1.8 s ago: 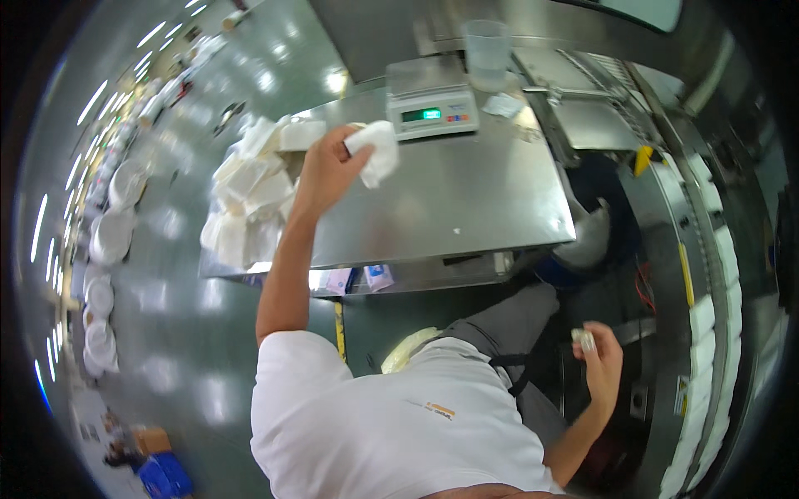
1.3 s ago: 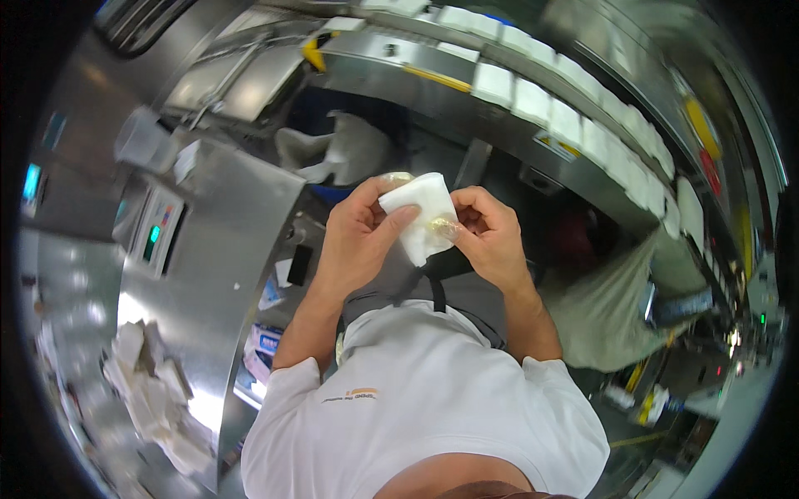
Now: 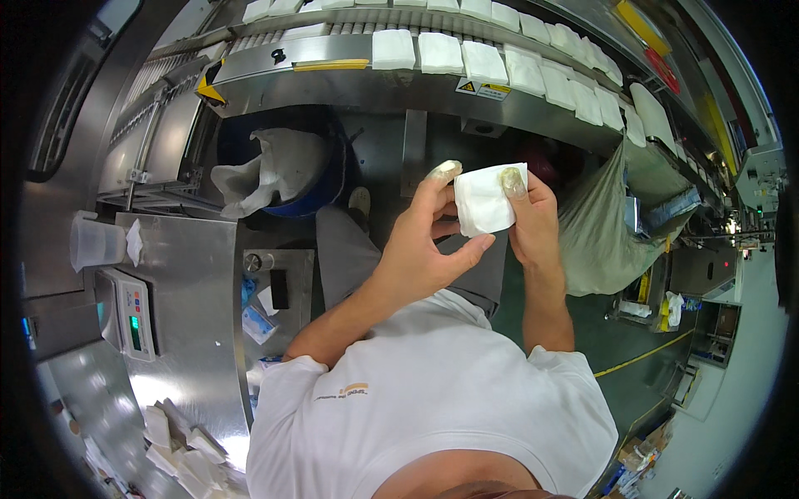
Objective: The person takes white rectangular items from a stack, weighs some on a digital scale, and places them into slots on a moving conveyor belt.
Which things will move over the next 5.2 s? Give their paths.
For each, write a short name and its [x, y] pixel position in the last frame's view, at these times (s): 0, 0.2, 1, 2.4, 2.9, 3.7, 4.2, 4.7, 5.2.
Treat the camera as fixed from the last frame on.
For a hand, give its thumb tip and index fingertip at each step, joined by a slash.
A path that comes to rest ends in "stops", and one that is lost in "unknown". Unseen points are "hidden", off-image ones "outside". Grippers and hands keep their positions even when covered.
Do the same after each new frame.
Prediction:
white folded wipe stack: [489, 200] [487, 198] [458, 206] [551, 68] hidden hidden hidden hidden hidden
white folded wipe stack: hidden hidden hidden hidden [204, 462] [197, 430] [215, 313] [459, 199] [480, 187]
left hand: [485, 242]/[459, 170] [480, 229]/[456, 172] [448, 200]/[442, 177] [365, 221]/[345, 188] [244, 378]/[227, 368] [202, 430]/[181, 406] [196, 322]/[183, 303] [424, 200]/[419, 127] [463, 200]/[445, 149]
right hand: [508, 177]/[495, 175] [503, 183]/[495, 180] [472, 209]/[478, 197] [560, 45]/[568, 40] [390, 165]/[379, 156] [361, 197]/[346, 187] [310, 283]/[285, 222] [444, 215]/[442, 183] [479, 217]/[497, 168]

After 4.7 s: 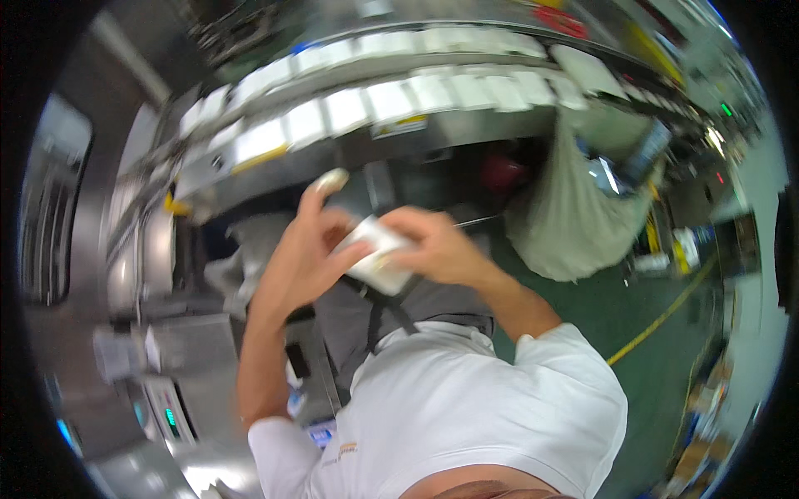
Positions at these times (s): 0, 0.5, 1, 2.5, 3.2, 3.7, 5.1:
white folded wipe stack: [378, 254] [389, 239] [397, 252] [421, 243] [400, 229] [401, 56] hidden
left hand: [363, 258]/[340, 194] [395, 248]/[365, 207] [414, 266]/[379, 216] [416, 250]/[395, 220] [395, 236]/[374, 206] [337, 137]/[308, 121] outside
right hand: [388, 264]/[380, 235] [418, 257]/[417, 206] [429, 235]/[420, 208] [438, 229]/[437, 222] [415, 229]/[412, 220] [421, 55]/[418, 57] [310, 272]/[299, 269]

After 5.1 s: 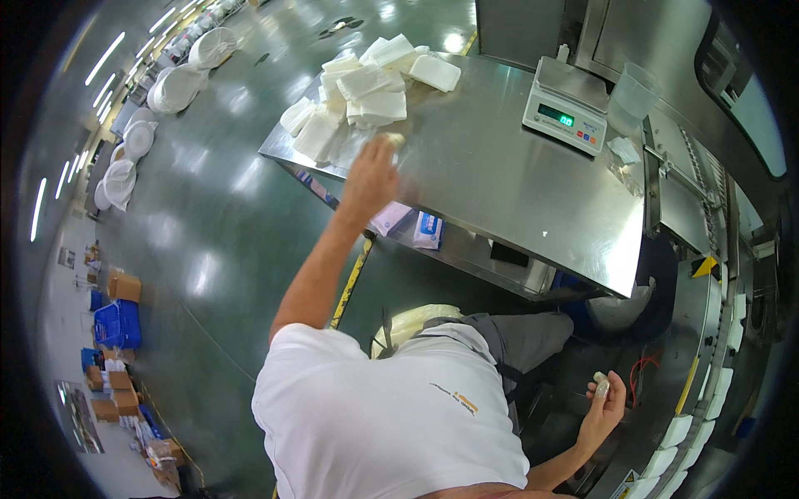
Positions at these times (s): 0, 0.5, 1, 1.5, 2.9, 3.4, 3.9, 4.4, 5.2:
white folded wipe stack: hidden [353, 81] [444, 76] [636, 355] [601, 402] [644, 343] [600, 228] [598, 239] [611, 378]
white folded wipe stack: [363, 82] [352, 72] [446, 82] [620, 359] [574, 351] [511, 165] stops
left hand: [396, 168]/[394, 143] [374, 78]/[332, 81] [445, 84]/[417, 50] [609, 355]/[651, 302] [578, 344]/[619, 320] [505, 154]/[509, 117] [584, 240]/[608, 203] [583, 236]/[598, 224] [614, 377]/[625, 363]
right hand: [605, 386]/[611, 374] [599, 384]/[603, 373] [596, 381]/[606, 368] [619, 398]/[634, 372] [585, 414]/[608, 408] [641, 369]/[660, 345] [601, 259]/[617, 227] [600, 266]/[621, 244] [602, 396]/[618, 391]

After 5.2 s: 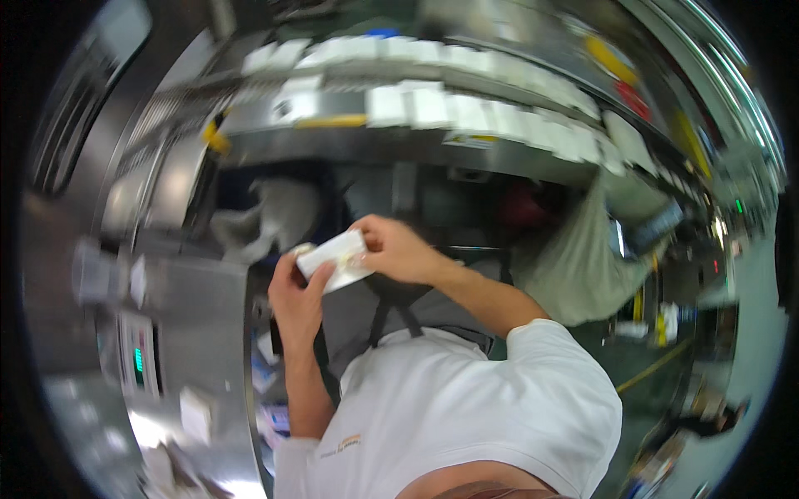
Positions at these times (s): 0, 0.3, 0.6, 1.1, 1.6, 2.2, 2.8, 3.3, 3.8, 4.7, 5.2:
white folded wipe stack: [335, 259] [401, 208] [425, 97] hidden hidden hidden hidden hidden hidden hidden hidden
white folded wipe stack: hidden hidden hidden hidden [392, 94] [342, 139] [335, 234] [352, 160] [383, 69] hidden hidden
left hand: [330, 263]/[314, 250] [394, 209]/[383, 194] [411, 91]/[396, 85] [359, 81]/[343, 73] [327, 218]/[315, 200] [339, 138]/[336, 131] [326, 235]/[312, 219] [348, 162]/[334, 146] [367, 190]/[349, 173] [298, 319]/[278, 299] [191, 423]/[179, 431]
right hand: [358, 259]/[349, 236] [424, 212]/[421, 194] [447, 102]/[441, 97] [467, 79]/[470, 79] [396, 89]/[413, 93] [360, 124]/[365, 121] [350, 67]/[364, 71] [369, 170]/[362, 154] [398, 64]/[398, 73] [344, 220]/[336, 216] [248, 241]/[243, 240]

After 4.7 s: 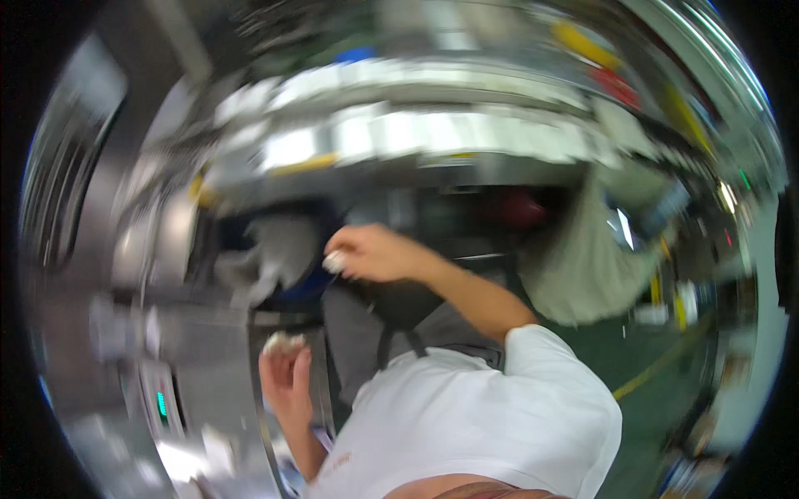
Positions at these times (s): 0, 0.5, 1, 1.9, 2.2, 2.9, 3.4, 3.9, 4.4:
white folded wipe stack: [218, 449] [218, 449] [244, 343] [384, 299] [407, 304] [427, 285] [435, 284] [450, 289] [443, 288]
left hand: [302, 358]/[283, 340] [213, 446]/[202, 452] [243, 349]/[219, 348] [374, 301]/[352, 278] [385, 304]/[364, 273] [415, 282]/[398, 251] [415, 283]/[394, 248] [423, 283]/[409, 248] [417, 277]/[402, 250]
right hand: [339, 261]/[333, 256] [252, 283]/[247, 282] [263, 317]/[262, 303] [406, 304]/[412, 275] [419, 317]/[417, 284] [454, 278]/[451, 261] [444, 282]/[443, 259] [452, 285]/[453, 266] [441, 284]/[439, 266]

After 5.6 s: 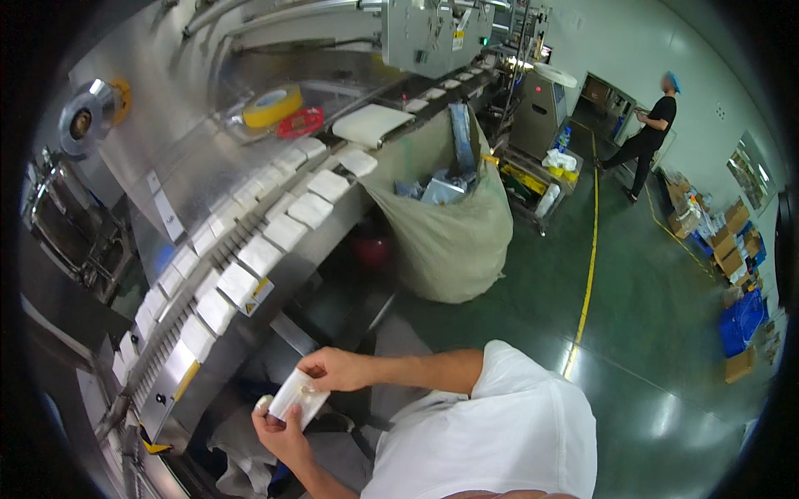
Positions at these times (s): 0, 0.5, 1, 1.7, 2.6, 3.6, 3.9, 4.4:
white folded wipe stack: [298, 398] [299, 401] [302, 367] [189, 294] hidden hidden hidden hidden
white folded wipe stack: hidden hidden hidden hidden [190, 316] [267, 405] [210, 355] hidden
left hand: [293, 405]/[269, 398] [295, 408]/[269, 401] [289, 419]/[275, 413] [338, 440]/[312, 455] [335, 438]/[309, 451] [268, 407]/[246, 404] [260, 413]/[234, 412] [309, 445]/[293, 445]
right hand: [310, 391]/[295, 384] [305, 393]/[296, 388] [309, 358]/[299, 354] [194, 269]/[199, 274] [182, 315]/[191, 309] [274, 395]/[262, 385] [212, 344]/[208, 340] [194, 267]/[203, 260]

